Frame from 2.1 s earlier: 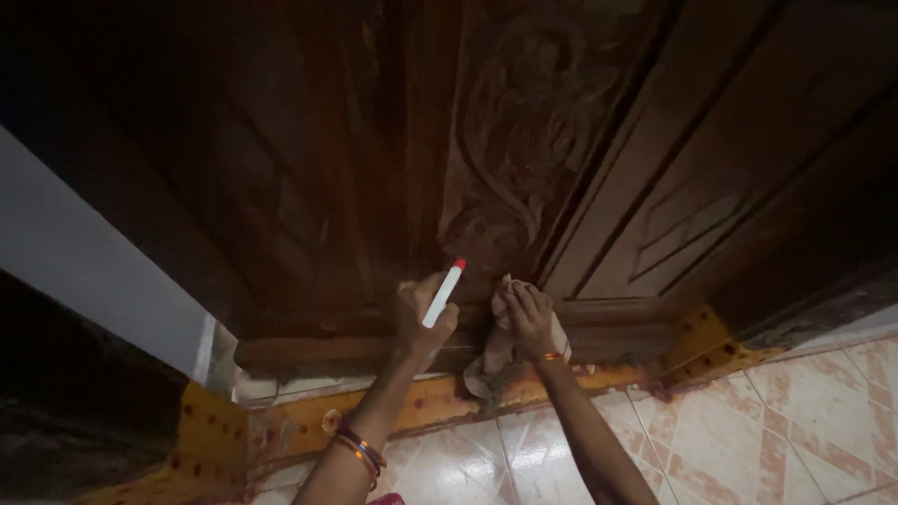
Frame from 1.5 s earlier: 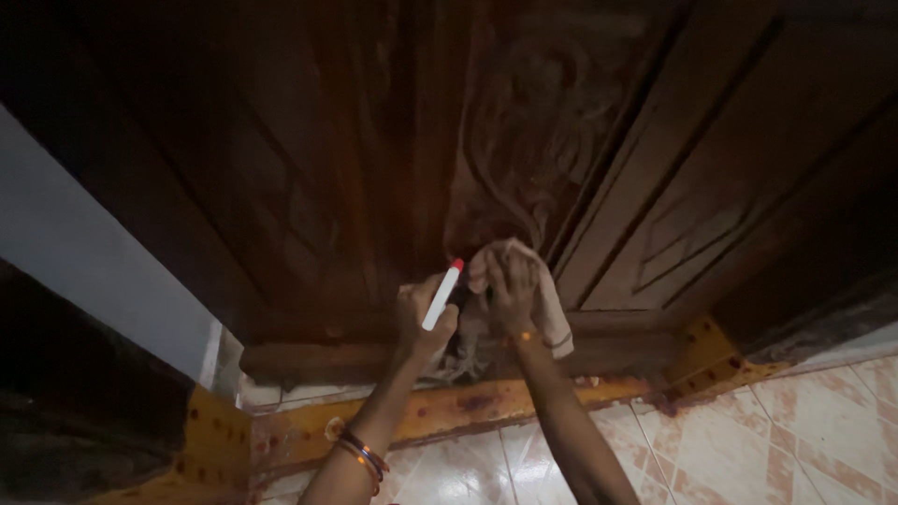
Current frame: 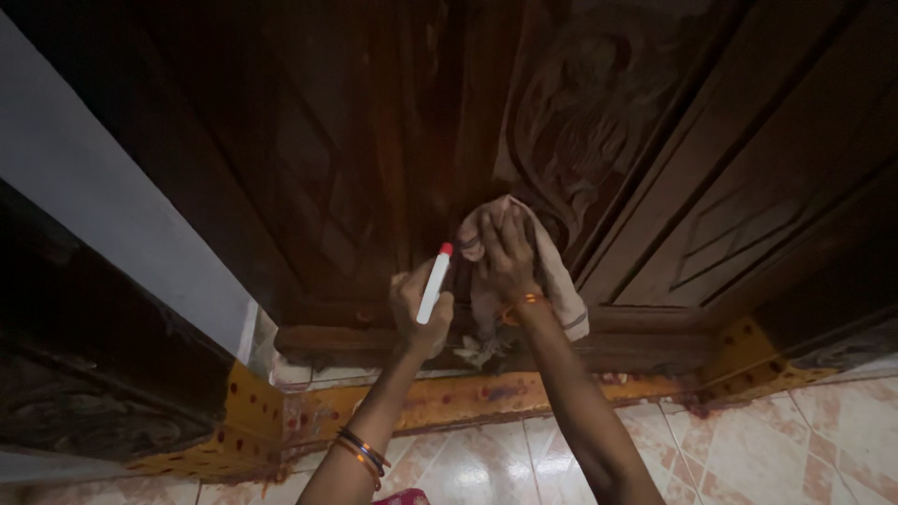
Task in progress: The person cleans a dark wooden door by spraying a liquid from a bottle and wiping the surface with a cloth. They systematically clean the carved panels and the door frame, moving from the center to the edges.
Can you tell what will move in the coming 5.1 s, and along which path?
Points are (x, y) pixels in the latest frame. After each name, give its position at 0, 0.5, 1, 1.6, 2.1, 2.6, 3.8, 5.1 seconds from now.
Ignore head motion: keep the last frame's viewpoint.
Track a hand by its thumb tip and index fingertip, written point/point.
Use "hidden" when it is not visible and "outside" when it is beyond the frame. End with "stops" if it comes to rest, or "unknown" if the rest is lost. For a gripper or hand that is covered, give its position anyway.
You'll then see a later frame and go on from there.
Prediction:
clear spray bottle with white and red head: (432, 295) (451, 288) (459, 284) (453, 280) (436, 279) (411, 281) (328, 282) (267, 284)
beige fringed cloth: (516, 272) (570, 315) (554, 287) (542, 252) (546, 262) (523, 262) (434, 237) (363, 279)
left hand: (441, 294)/(443, 260) (457, 287)/(462, 254) (470, 287)/(473, 251) (461, 282)/(464, 243) (447, 284)/(450, 245) (421, 278)/(424, 243) (338, 277)/(332, 246) (277, 279)/(265, 255)
right hand: (484, 244)/(488, 216) (539, 299)/(533, 274) (527, 256)/(531, 236) (490, 217)/(501, 193) (514, 231)/(503, 208) (502, 220)/(534, 187) (417, 196)/(406, 167) (325, 256)/(315, 229)

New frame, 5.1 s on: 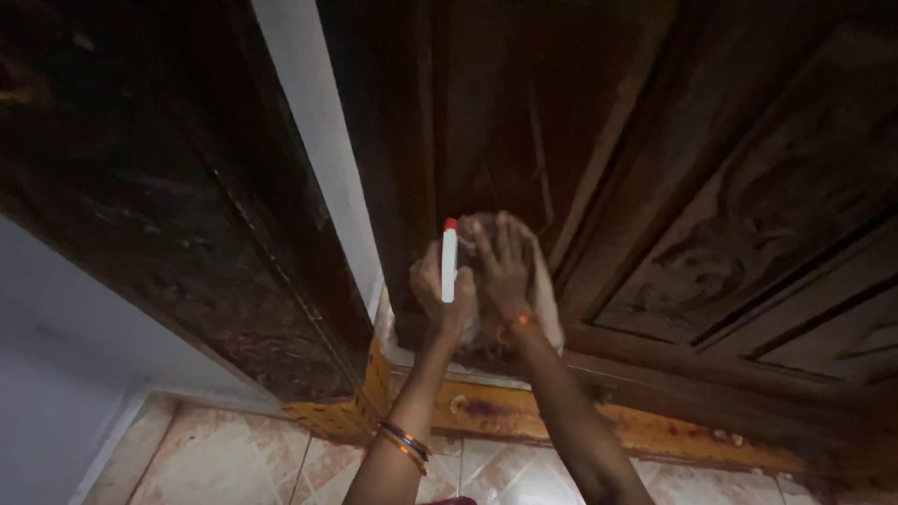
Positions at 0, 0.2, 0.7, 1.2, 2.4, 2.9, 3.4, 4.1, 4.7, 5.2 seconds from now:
clear spray bottle with white and red head: (449, 274) (434, 278) (436, 274) (426, 277) (414, 305) (401, 297) (410, 299) (414, 305) (441, 300) (447, 312)
beige fringed cloth: (511, 283) (502, 316) (512, 233) (501, 286) (474, 319) (463, 274) (492, 329) (533, 348) (558, 323) (534, 352)
left hand: (457, 271)/(452, 247) (448, 266)/(438, 257) (446, 276)/(432, 245) (438, 280)/(419, 253) (424, 304)/(414, 276) (410, 295)/(401, 263) (417, 297)/(407, 267) (422, 306)/(411, 273) (451, 301)/(438, 270) (455, 311)/(447, 285)
right hand: (476, 255)/(480, 229) (487, 301)/(462, 271) (506, 196)/(496, 164) (477, 262)/(463, 243) (453, 306)/(430, 282) (437, 244)/(420, 222) (449, 325)/(437, 304) (510, 342)/(494, 316) (543, 319)/(544, 281) (497, 338)/(492, 318)

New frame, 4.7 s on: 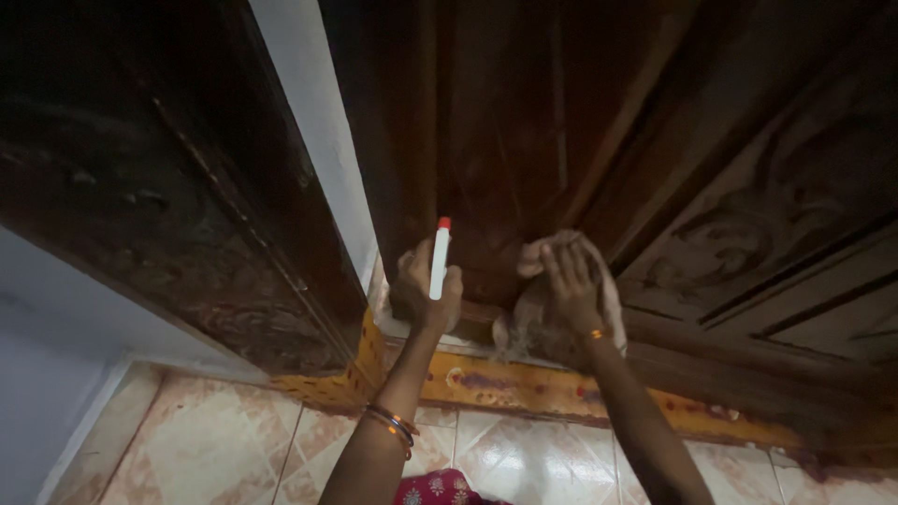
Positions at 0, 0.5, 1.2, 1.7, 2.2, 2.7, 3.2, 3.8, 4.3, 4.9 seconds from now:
clear spray bottle with white and red head: (439, 271) (444, 283) (454, 297) (459, 297) (540, 320) (622, 341) (664, 353) (721, 357) (742, 362) (736, 359)
beige fringed cloth: (561, 297) (536, 327) (553, 340) (526, 336) (639, 373) (645, 369) (663, 383) (732, 388) (771, 400) (772, 434)
left hand: (449, 272)/(436, 239) (454, 283)/(446, 254) (457, 297)/(453, 265) (463, 293)/(462, 263) (541, 317)/(551, 286) (625, 341)/(643, 316) (664, 355)/(691, 325) (723, 363)/(745, 339) (755, 365)/(769, 348) (742, 366)/(764, 345)
right hand: (545, 292)/(549, 252) (497, 312)/(492, 291) (539, 332)/(510, 304) (507, 346)/(474, 309) (624, 356)/(612, 327) (668, 345)/(667, 330) (663, 349)/(678, 325) (744, 351)/(784, 359) (839, 360)/(848, 368) (827, 403)/(850, 396)

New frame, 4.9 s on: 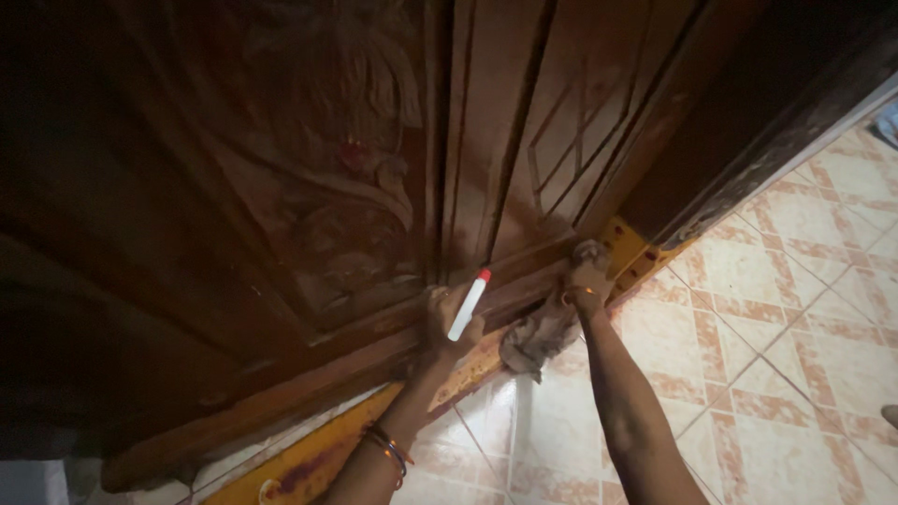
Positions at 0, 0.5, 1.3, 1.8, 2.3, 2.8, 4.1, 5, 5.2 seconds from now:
clear spray bottle with white and red head: (464, 311) (417, 318) (210, 435) outside hidden hidden hidden hidden hidden
beige fringed cloth: (553, 320) (490, 325) (281, 319) outside hidden hidden hidden hidden hidden
left hand: (472, 313)/(476, 284) (425, 316)/(424, 282) (216, 406)/(213, 372) outside unknown
right hand: (568, 271)/(579, 254) (481, 290)/(481, 282) (280, 282)/(266, 280) outside unknown

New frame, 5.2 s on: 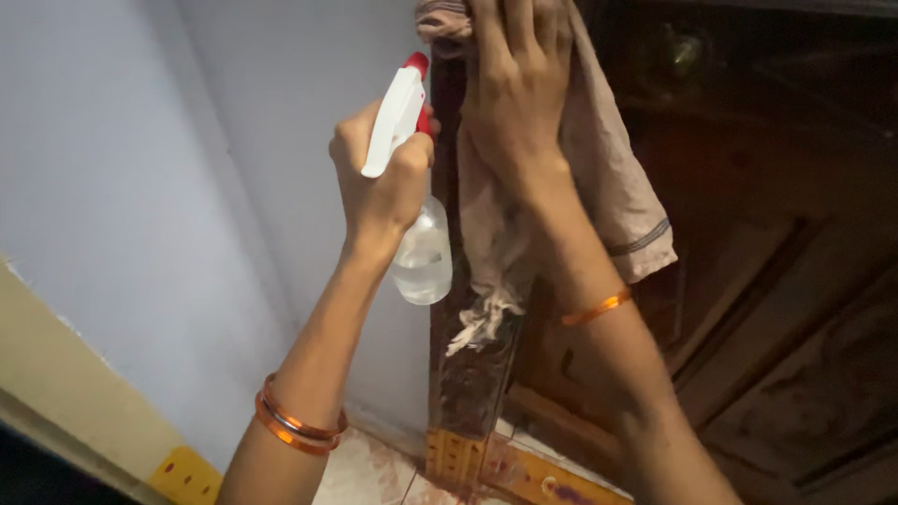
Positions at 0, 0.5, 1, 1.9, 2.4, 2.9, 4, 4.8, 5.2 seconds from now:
clear spray bottle with white and red head: (413, 182) (404, 183) (413, 185) (395, 193) (384, 211) (405, 216) (413, 224) (413, 217) (377, 229)
beige fringed cloth: (547, 161) (544, 179) (553, 168) (520, 179) (511, 242) (515, 233) (535, 273) (518, 227) (516, 266)
left hand: (413, 142)/(425, 128) (405, 138)/(420, 125) (410, 145)/(419, 139) (387, 152)/(404, 136) (377, 174)/(392, 155) (400, 170)/(414, 160) (405, 189)/(420, 174) (407, 182)/(419, 168) (369, 199)/(383, 179)
right hand: (489, 47)/outside (529, 84)/(534, 25) (488, 54)/(465, 12) (459, 108)/(468, 36) (464, 190)/(446, 142) (447, 175)/(445, 120) (517, 177)/(507, 158) (496, 118)/(492, 105) (467, 179)/(453, 164)

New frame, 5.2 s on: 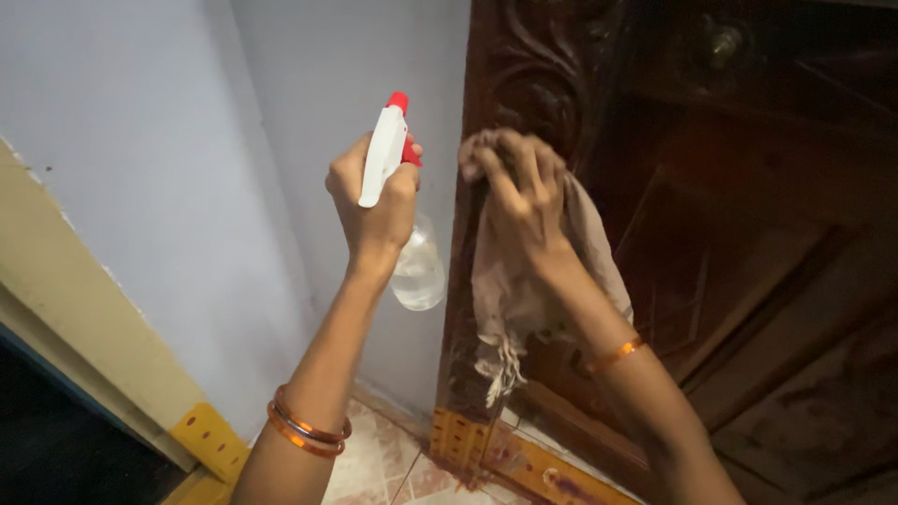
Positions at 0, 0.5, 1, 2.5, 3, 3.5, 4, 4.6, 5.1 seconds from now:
clear spray bottle with white and red head: (404, 203) (389, 207) (426, 202) (439, 247) (434, 244) (437, 250) (440, 263) (422, 238) (441, 292)
beige fringed cloth: (536, 250) (543, 277) (540, 228) (543, 273) (534, 270) (547, 281) (530, 304) (505, 269) (524, 360)
left hand: (399, 173)/(413, 155) (384, 177)/(398, 160) (426, 164)/(438, 146) (439, 209)/(452, 192) (434, 211)/(448, 197) (441, 214)/(453, 200) (448, 226)/(460, 210) (419, 211)/(429, 188) (449, 259)/(459, 247)
right hand: (494, 162)/(482, 145) (473, 214)/(461, 197) (515, 116)/(507, 100) (512, 191)/(505, 180) (501, 196)/(489, 181) (560, 190)/(552, 171) (569, 234)/(554, 203) (468, 181)/(464, 165) (480, 303)/(476, 293)

